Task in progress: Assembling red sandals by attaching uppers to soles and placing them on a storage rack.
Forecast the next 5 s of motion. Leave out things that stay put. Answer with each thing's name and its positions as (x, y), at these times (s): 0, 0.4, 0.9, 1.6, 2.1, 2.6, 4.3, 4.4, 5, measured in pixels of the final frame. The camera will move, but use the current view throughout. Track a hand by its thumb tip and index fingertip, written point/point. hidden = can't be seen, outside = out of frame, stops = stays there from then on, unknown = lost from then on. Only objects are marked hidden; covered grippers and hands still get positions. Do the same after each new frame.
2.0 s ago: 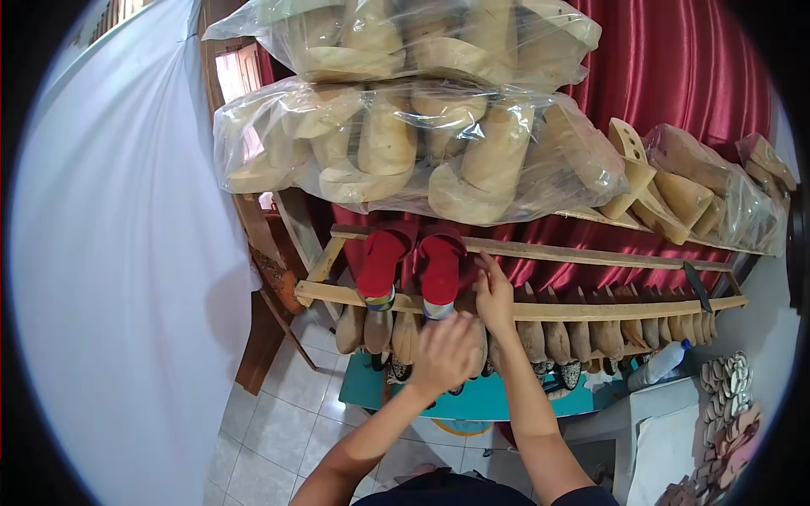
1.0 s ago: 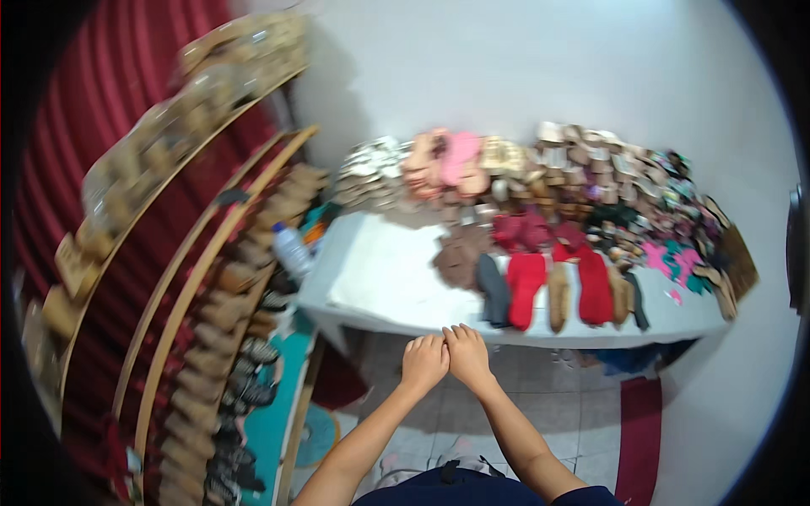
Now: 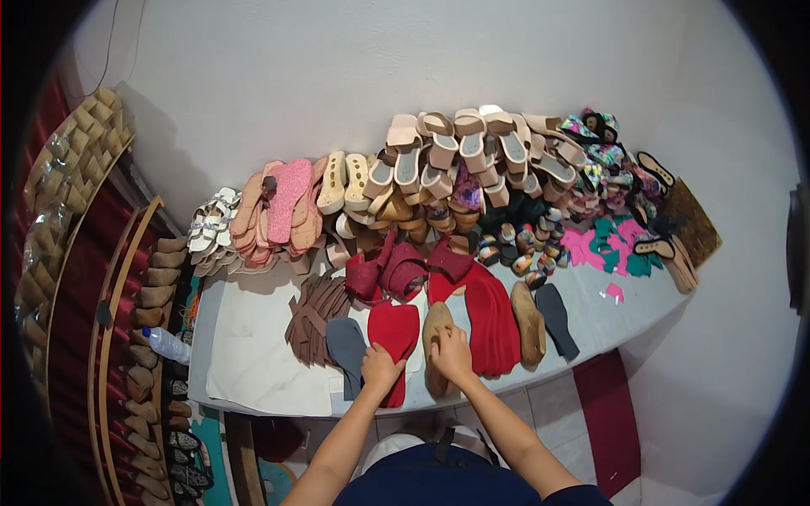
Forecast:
wooden shoe last: (438, 344) (436, 348) (438, 349) (402, 334) (395, 337) (392, 338) (415, 333) stops
red insole: (394, 344) (394, 342) (376, 323) (379, 327) (370, 318) (367, 318) hidden hidden hidden
left hand: (403, 361)/(374, 345) (406, 363)/(374, 352) (396, 343)/(368, 331) (376, 322)/(393, 320) (379, 322)/(397, 321) (384, 324)/(394, 323) (384, 344)/(412, 342) (383, 344)/(411, 343) (402, 345)/(439, 360)
right hand: (434, 346)/(440, 328) (426, 352)/(448, 326) (439, 352)/(452, 321) (404, 337)/(424, 300) (394, 337)/(412, 304) (405, 301)/(426, 292) (430, 288)/(415, 281) (430, 289)/(415, 280) (434, 282)/(418, 268)

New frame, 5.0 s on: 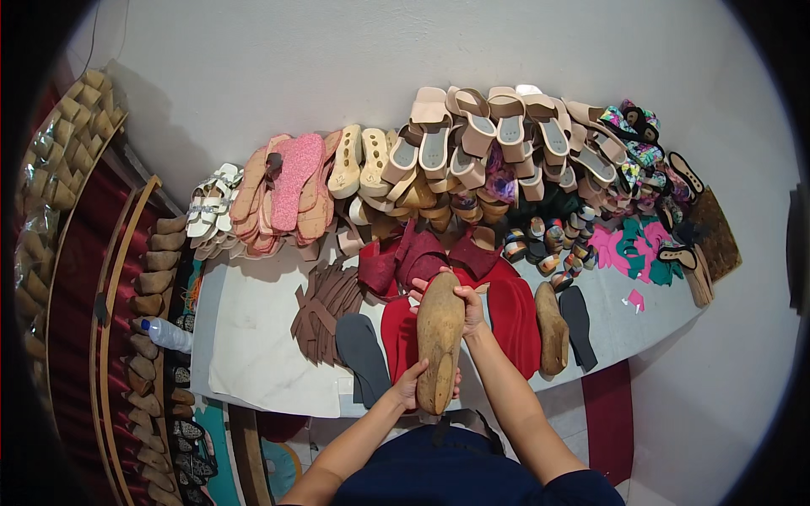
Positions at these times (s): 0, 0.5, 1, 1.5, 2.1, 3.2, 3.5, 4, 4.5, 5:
wooden shoe last: (439, 343) (442, 346) (447, 352) (437, 335) (419, 338) (432, 353) stops
maroon patterned sandal upper: (423, 262) (423, 262) (423, 262) (423, 262) (417, 259) (438, 299) (430, 305) (427, 307) (442, 311) (443, 312)
left hand: (421, 354)/(459, 368) (418, 350)/(462, 365) (436, 356)/(463, 363) (416, 342)/(448, 346) (398, 348)/(430, 350) (411, 359)/(442, 363) (407, 360)/(438, 362) (406, 362)/(436, 359) (406, 363)/(443, 364) (411, 370)/(443, 359)
right hand: (461, 287)/(444, 268) (469, 271)/(448, 277) (469, 274)/(456, 287) (454, 264)/(440, 270) (423, 266)/(432, 253) (445, 283)/(440, 276) (437, 292)/(433, 287) (448, 294)/(441, 289) (473, 268)/(458, 261) (498, 269)/(476, 260)

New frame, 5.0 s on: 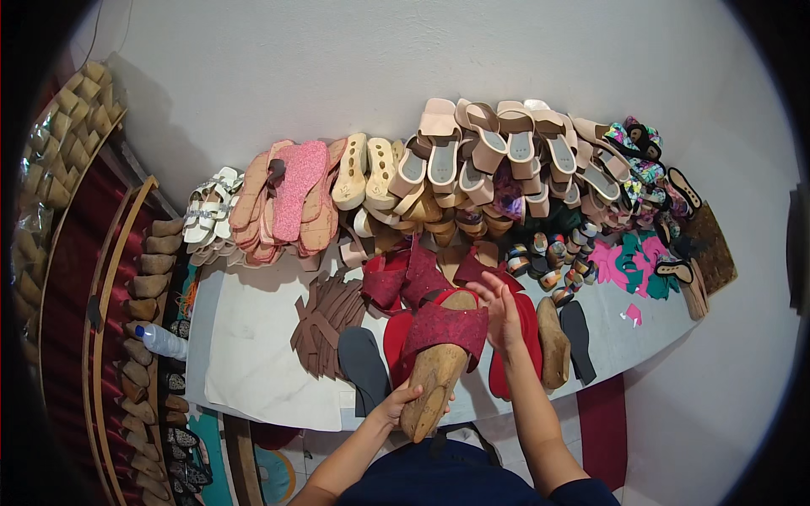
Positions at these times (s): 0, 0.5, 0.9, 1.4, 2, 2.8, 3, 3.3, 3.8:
left hand: (418, 387)/(448, 376) (413, 380)/(446, 374) (408, 382)/(448, 378) (406, 376)/(451, 377) (417, 373)/(455, 373) (418, 376)/(461, 380) (419, 375)/(461, 379) (420, 371)/(462, 376) (407, 366)/(451, 372)
right hand: (505, 287)/(482, 277) (489, 310)/(466, 307) (482, 310)/(457, 305) (482, 308)/(454, 302) (489, 307)/(475, 290) (497, 308)/(461, 300) (495, 309)/(460, 301) (495, 310)/(465, 300) (496, 308)/(492, 288)

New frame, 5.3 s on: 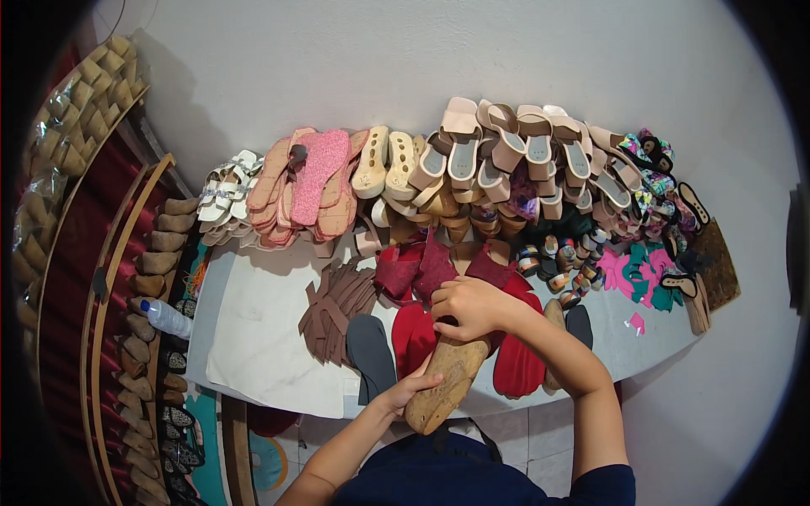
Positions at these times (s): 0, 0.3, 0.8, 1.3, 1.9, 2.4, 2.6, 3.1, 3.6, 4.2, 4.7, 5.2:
wooden shoe last: (454, 367) (456, 367) (458, 368) (455, 369) (459, 370) (450, 363) (454, 368) (455, 369) (451, 365) (446, 361) (437, 351) (453, 361)
maroon patterned sandal upper: (487, 338) hidden hidden hidden hidden (487, 334) (477, 328) (480, 332) (473, 323) (465, 317) (447, 301) (461, 296)
right hand: (442, 326)/(445, 319) (442, 329)/(444, 324) (437, 332)/(448, 325) (430, 331)/(442, 323) (421, 333)/(446, 323) (421, 312)/(450, 306) (434, 299)/(446, 296) (427, 308)/(459, 308) (450, 286)/(464, 292) (450, 267)/(456, 271) (464, 277)/(470, 268) (445, 267)/(451, 260)

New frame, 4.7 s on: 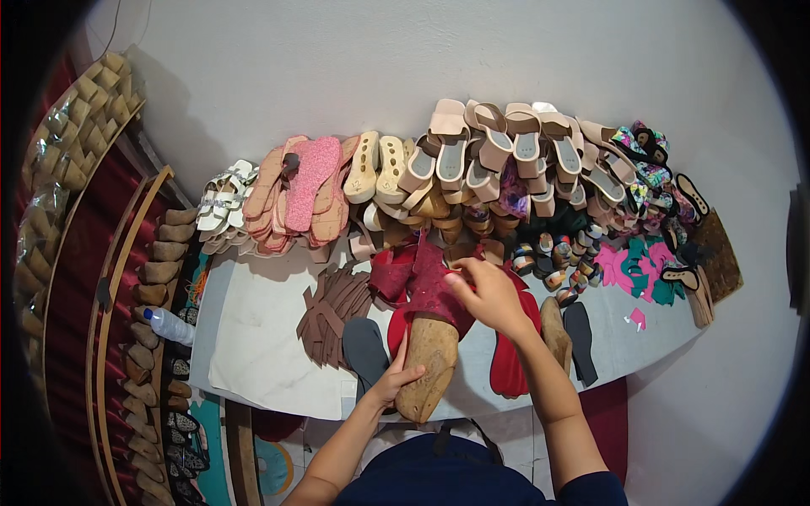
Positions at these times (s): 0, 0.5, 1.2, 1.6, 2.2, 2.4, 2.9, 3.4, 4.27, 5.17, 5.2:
wooden shoe last: (432, 352) (448, 361) (450, 360) (457, 360) (468, 360) (472, 361) hidden hidden (447, 356) stops
red insole: hidden (426, 346) (428, 349) (435, 348) (447, 347) (451, 345) hidden hidden (426, 341) (421, 334) (422, 334)
maroon patterned sandal upper: (439, 301) (454, 296) (482, 332) (487, 323) (491, 320) (499, 310) (497, 298) (497, 298) (465, 276) (471, 279) (470, 281)
left hand: (422, 368)/(416, 331) (440, 378)/(428, 338) (448, 372)/(430, 337) unknown
right hand: (455, 277)/(461, 267) (438, 268)/(443, 260) (442, 319)/(435, 314) (446, 311)/(440, 309) (454, 302)/(448, 301) (461, 297)/(453, 295) (451, 296)/(438, 294) (453, 290)/(436, 285) (422, 301)/(426, 300) (476, 256)/(474, 253) (470, 263)/(471, 262)

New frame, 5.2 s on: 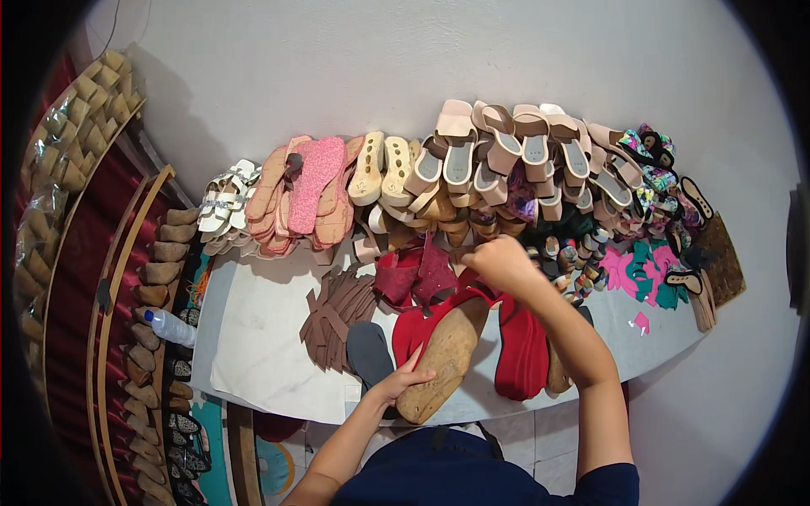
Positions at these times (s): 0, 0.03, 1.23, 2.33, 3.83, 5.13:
wooden shoe last: (445, 357) (446, 357) (442, 363) (438, 361) (427, 348) (431, 343)
red insole: (425, 339) (426, 339) (423, 349) (417, 351) (405, 341) (408, 342)
maroon patterned sandal upper: (476, 285) (475, 286) (480, 331) (472, 331) (447, 298) (440, 297)
left hand: (433, 373)/(428, 342) (435, 374)/(429, 342) (432, 376)/(432, 342) (431, 372)/(427, 339) (418, 364)/(406, 329) (415, 358)/(437, 343)
right hand: (482, 261)/(479, 258) (475, 268)/(476, 267) (426, 325)/(430, 306) (418, 322)/(422, 312) (456, 281)/(453, 280) (474, 285)/(462, 280)

